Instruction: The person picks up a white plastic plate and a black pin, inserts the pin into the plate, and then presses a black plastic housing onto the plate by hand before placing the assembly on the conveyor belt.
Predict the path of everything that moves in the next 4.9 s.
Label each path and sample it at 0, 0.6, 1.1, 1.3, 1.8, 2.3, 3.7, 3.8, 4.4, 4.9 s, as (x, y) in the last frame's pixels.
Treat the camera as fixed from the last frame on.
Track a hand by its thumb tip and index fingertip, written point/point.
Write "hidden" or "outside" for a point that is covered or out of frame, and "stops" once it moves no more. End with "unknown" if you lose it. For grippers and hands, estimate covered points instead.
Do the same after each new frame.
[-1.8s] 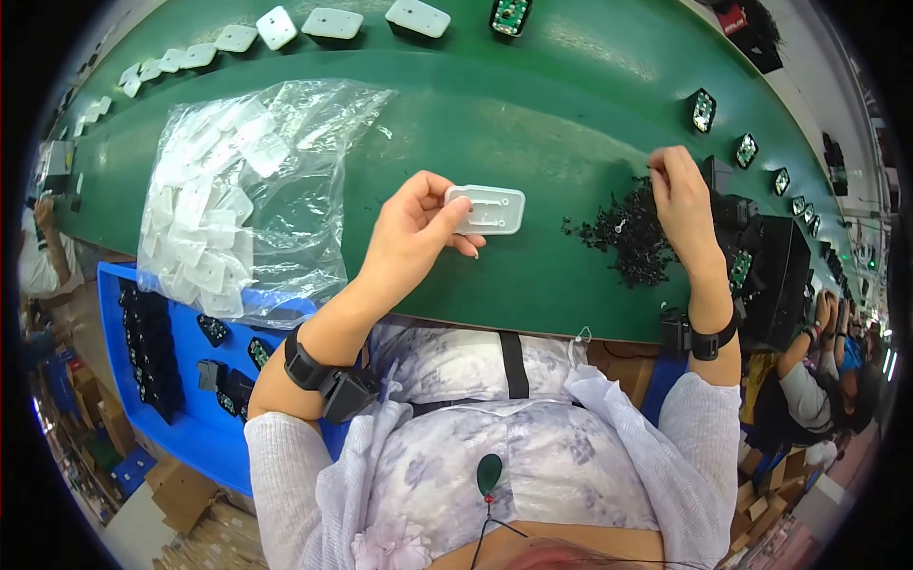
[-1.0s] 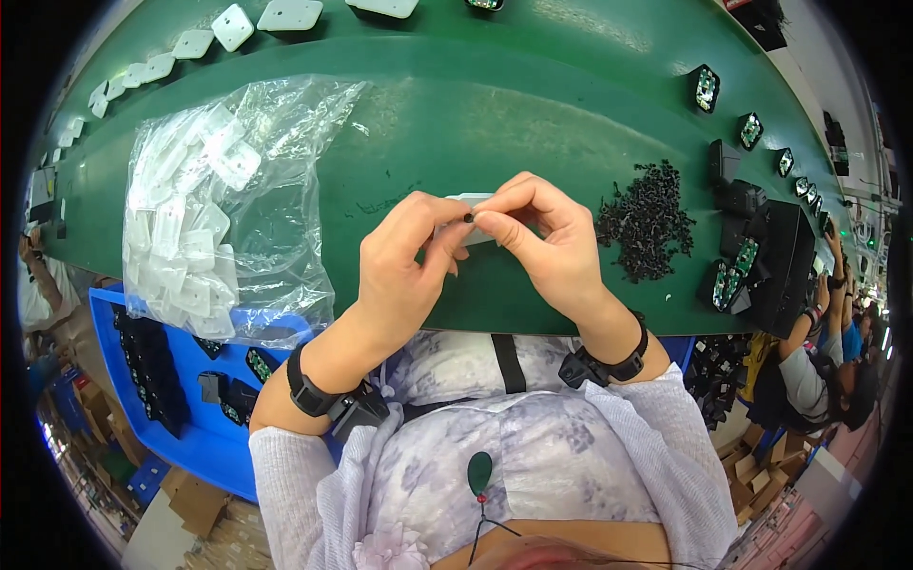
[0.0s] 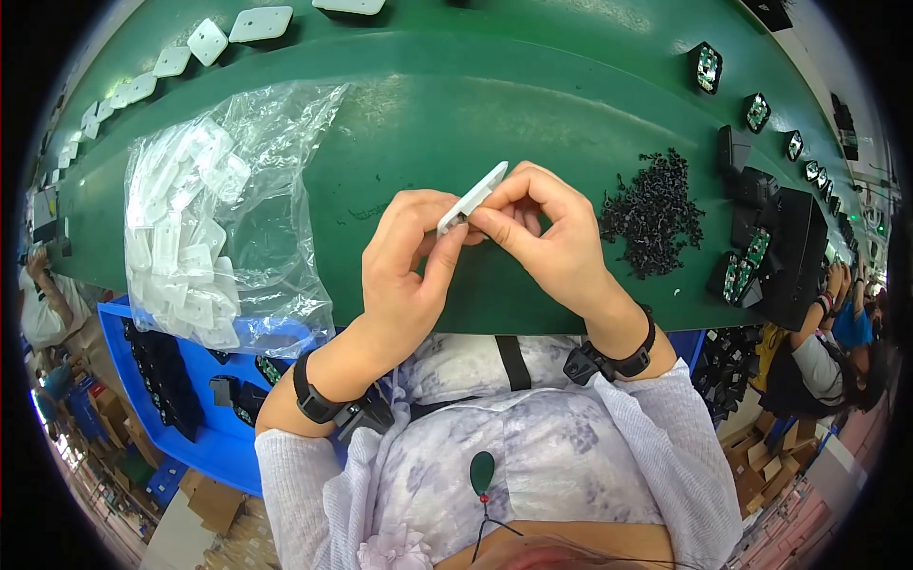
white plastic plate: (474, 197) (478, 214) (427, 195) (424, 201) (444, 197) (459, 182) (443, 165) (444, 166) (462, 181) (479, 196)
black housing with circuit board: outside outside outside outside outside (513, 87) (447, 195) (447, 195) (455, 171) (448, 173)
small black pin: (461, 218) (466, 221) (418, 192) (420, 193) (444, 187) (469, 182) hidden hidden hidden hidden
left hand: (459, 225)/(465, 211) (460, 227)/(464, 220) (395, 180)/(410, 165) (398, 171)/(419, 159) (464, 226)/(439, 162) (432, 198)/(436, 143) (389, 203)/(428, 170) (386, 209)/(426, 171) (434, 197)/(428, 146) (471, 219)/(460, 213)
right hand: (478, 217)/(486, 213) (483, 228)/(491, 202) (631, 55)/(653, 46) outside outside (536, 100)/(535, 51) (487, 207)/(460, 169) (486, 208)/(460, 171) (480, 172)/(464, 132) (476, 196)/(470, 141)

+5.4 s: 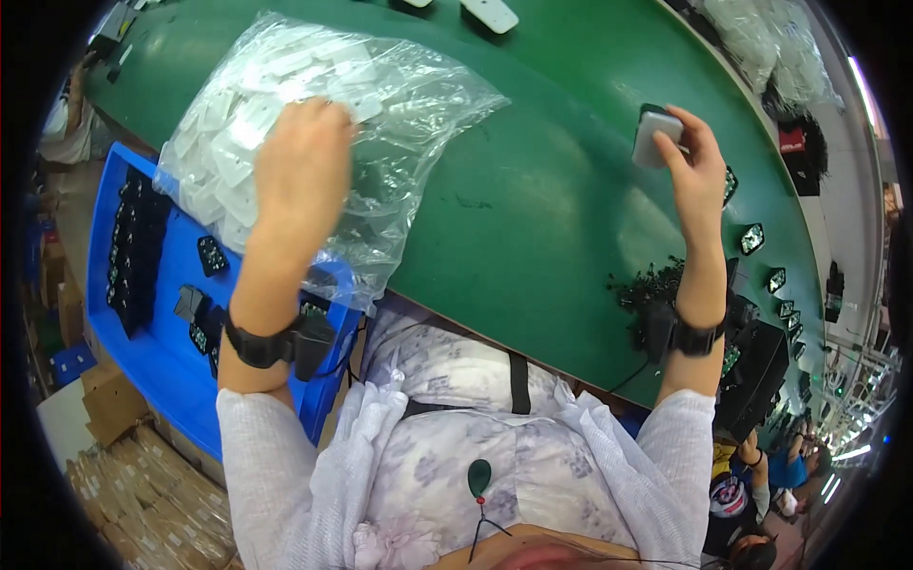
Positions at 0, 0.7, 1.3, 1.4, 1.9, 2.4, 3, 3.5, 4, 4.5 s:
white plastic plate: (656, 140) (662, 102) stops
white plastic plate: hidden (311, 92) (549, 221) (547, 230) (565, 255) (561, 252) (573, 217) (576, 217) (576, 231) (541, 205)
small black pin: hidden hidden hidden hidden (580, 238) (570, 234) (565, 226) (562, 226) (567, 233) (540, 196)
left hand: (359, 131)/(351, 127) (321, 99)/(297, 93) (542, 215)/(555, 200) (540, 224)/(552, 212) (566, 243)/(581, 230) (559, 234)/(571, 226) (556, 229)/(561, 215) (558, 228)/(558, 224) (565, 233)/(564, 231) (526, 176)/(538, 174)
right hand: (654, 135)/(667, 106) (659, 161)/(662, 151) (602, 303)/(600, 287) (607, 297)/(605, 277) (594, 241)/(606, 224) (573, 240)/(586, 227) (572, 238)/(580, 238) (571, 225)/(577, 232) (571, 244)/(590, 229) (681, 157)/(705, 150)

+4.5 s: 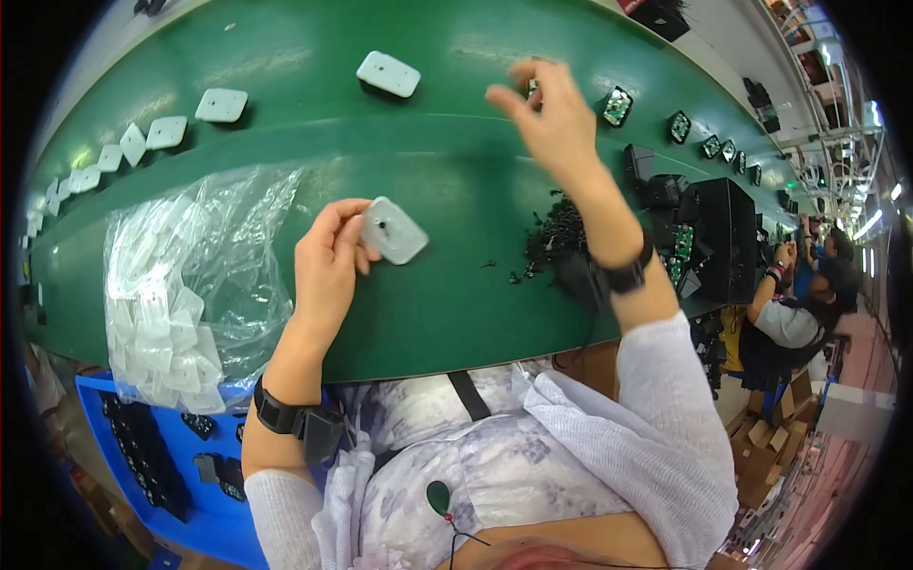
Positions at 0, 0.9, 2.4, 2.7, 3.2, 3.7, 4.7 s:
white plastic plate: (392, 231) (426, 224) (426, 224) (418, 225) (481, 83) (450, 74) (450, 74)
black housing with circuit board: (535, 88) (481, 165) (405, 206) (393, 203) (461, 79) (435, 86) (435, 86)
small black pin: (384, 225) (434, 219) hidden hidden hidden hidden hidden
left hand: (360, 219)/(371, 208) (400, 244)/(416, 196) (418, 234)/(412, 227) (432, 247)/(419, 227) (183, 293)/(180, 275) (171, 240)/(173, 204) (408, 254)/(404, 235)
right hand: (494, 97)/(518, 71) (503, 180)/(494, 142) (433, 222)/(427, 174) (435, 203)/(429, 158) (487, 70)/(483, 55) (506, 93)/(505, 81) (436, 242)/(433, 232)

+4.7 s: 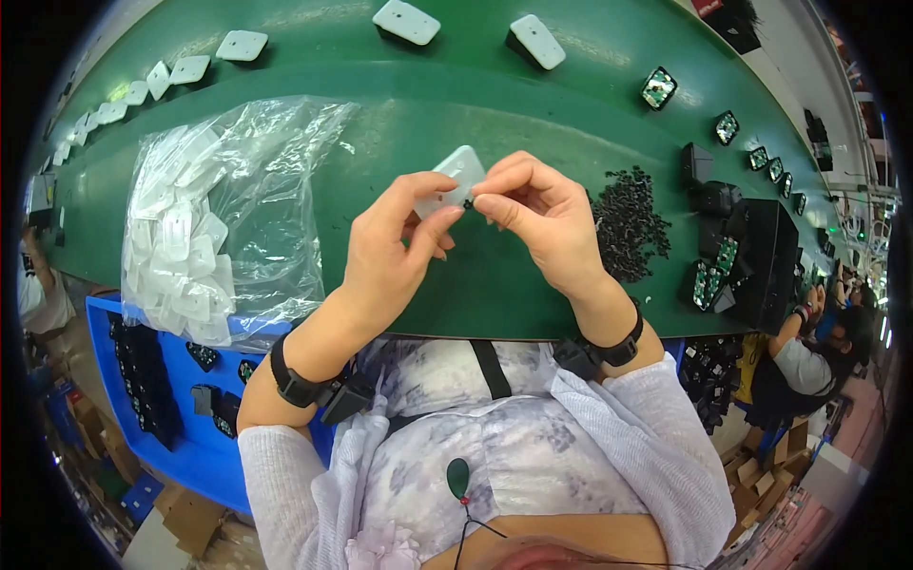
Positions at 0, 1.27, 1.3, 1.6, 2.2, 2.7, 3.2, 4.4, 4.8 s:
white plastic plate: (451, 180) (463, 194) (462, 194) (457, 199) (474, 201) (428, 197) (485, 200) (506, 193) (524, 197)
black housing with circuit board: (658, 88) (658, 88) (658, 88) (658, 88) (658, 88) (630, 83) (544, 140) (488, 177) (495, 172)
small black pin: (468, 204) (453, 210) (452, 210) (452, 205) (461, 197) (427, 191) (492, 204) hidden hidden
left hand: (450, 210)/(449, 190) (448, 214)/(450, 208) (448, 214)/(450, 209) (442, 212)/(441, 212) (430, 193)/(448, 182) (438, 198)/(417, 149) (441, 209)/(460, 157) (477, 204)/(466, 172) (497, 222)/(493, 215)
right hand: (483, 201)/(481, 190) (466, 215)/(475, 211) (464, 215)/(474, 212) (475, 209)/(493, 186) (483, 199)/(492, 176) (618, 61)/(631, 61) (561, 157)/(567, 126) (528, 181)/(520, 140) (515, 193)/(518, 152)

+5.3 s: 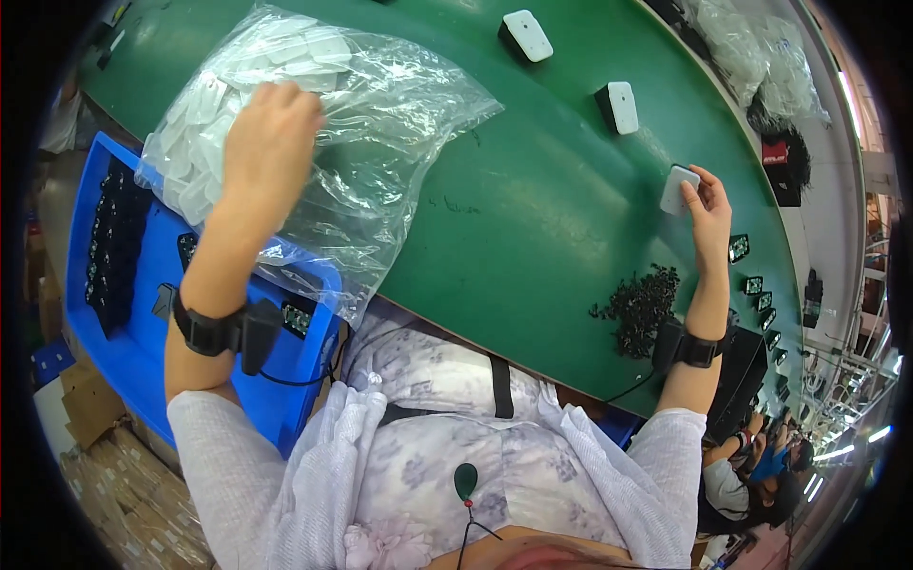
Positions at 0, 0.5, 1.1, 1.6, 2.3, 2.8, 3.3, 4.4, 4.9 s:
white plastic plate: hidden hidden hidden hidden (505, 219) (543, 268) (554, 270) (563, 237) (569, 246)
black housing with circuit board: (672, 171) (683, 187) (686, 175) stops
clear plastic bag with white plates: (314, 150) (316, 150) (310, 135) (310, 144) (327, 130) stops
left hand: (325, 119)/(311, 114) (220, 63)/(200, 66) (267, 106)/(267, 73) (258, 140)/(247, 107) (487, 216)/(492, 181) (537, 259)/(546, 257) (550, 268)/(554, 260) (550, 252)/(554, 248) (556, 249)/(553, 252)
right hand: (684, 182)/(689, 166) (704, 170)/(707, 167) (410, 209)/(371, 197) (518, 164)/(509, 128) (585, 306)/(598, 296) (603, 293)/(608, 272) (565, 267)/(568, 254) (562, 254)/(574, 253) (580, 254)/(603, 238)

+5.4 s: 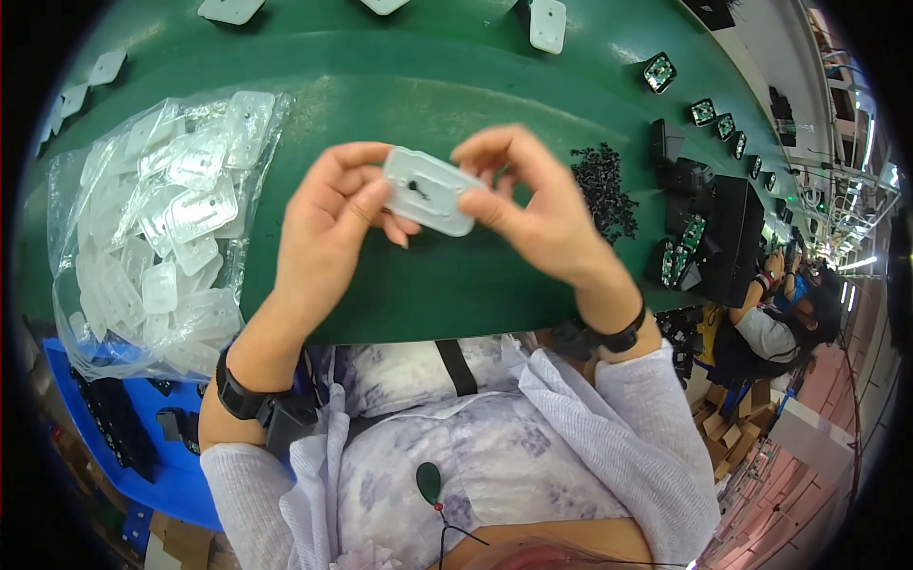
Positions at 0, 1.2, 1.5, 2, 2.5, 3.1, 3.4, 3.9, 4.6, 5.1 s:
white plastic plate: (548, 24) (535, 7) (459, 84) (432, 227) (447, 167) outside stops
white plastic plate: (429, 191) (369, 185) (357, 179) (357, 179) (357, 179) (365, 186) (358, 179) (407, 164) hidden hidden
black housing with circuit board: (524, 19) (517, 7) (415, 75) (413, 189) (421, 131) (454, 14) (441, 9) stops
black housing with circuit board: (658, 71) (658, 71) (658, 71) (658, 71) (658, 71) (658, 71) (658, 71) (580, 43) (399, 169) (399, 166)
small black pin: (415, 187) (365, 171) hidden hidden hidden hidden (362, 166) (415, 165) hidden hidden
left hand: (387, 181)/(407, 159) (355, 151)/(364, 116) (391, 174)/(365, 105) (415, 233)/(407, 142) (416, 200)/(398, 127) (393, 219)/(356, 144) (371, 211)/(349, 132) (380, 191)/(400, 132) (351, 162)/(379, 130) (366, 200)/(387, 140)
right hand: (464, 183)/(474, 156) (523, 20)/outside (475, 126)/(463, 22) (459, 249)/(465, 153) (469, 160)/(470, 114) outside outside (580, 47)/(586, 17) (435, 185)/(411, 143) (422, 183)/(399, 147)

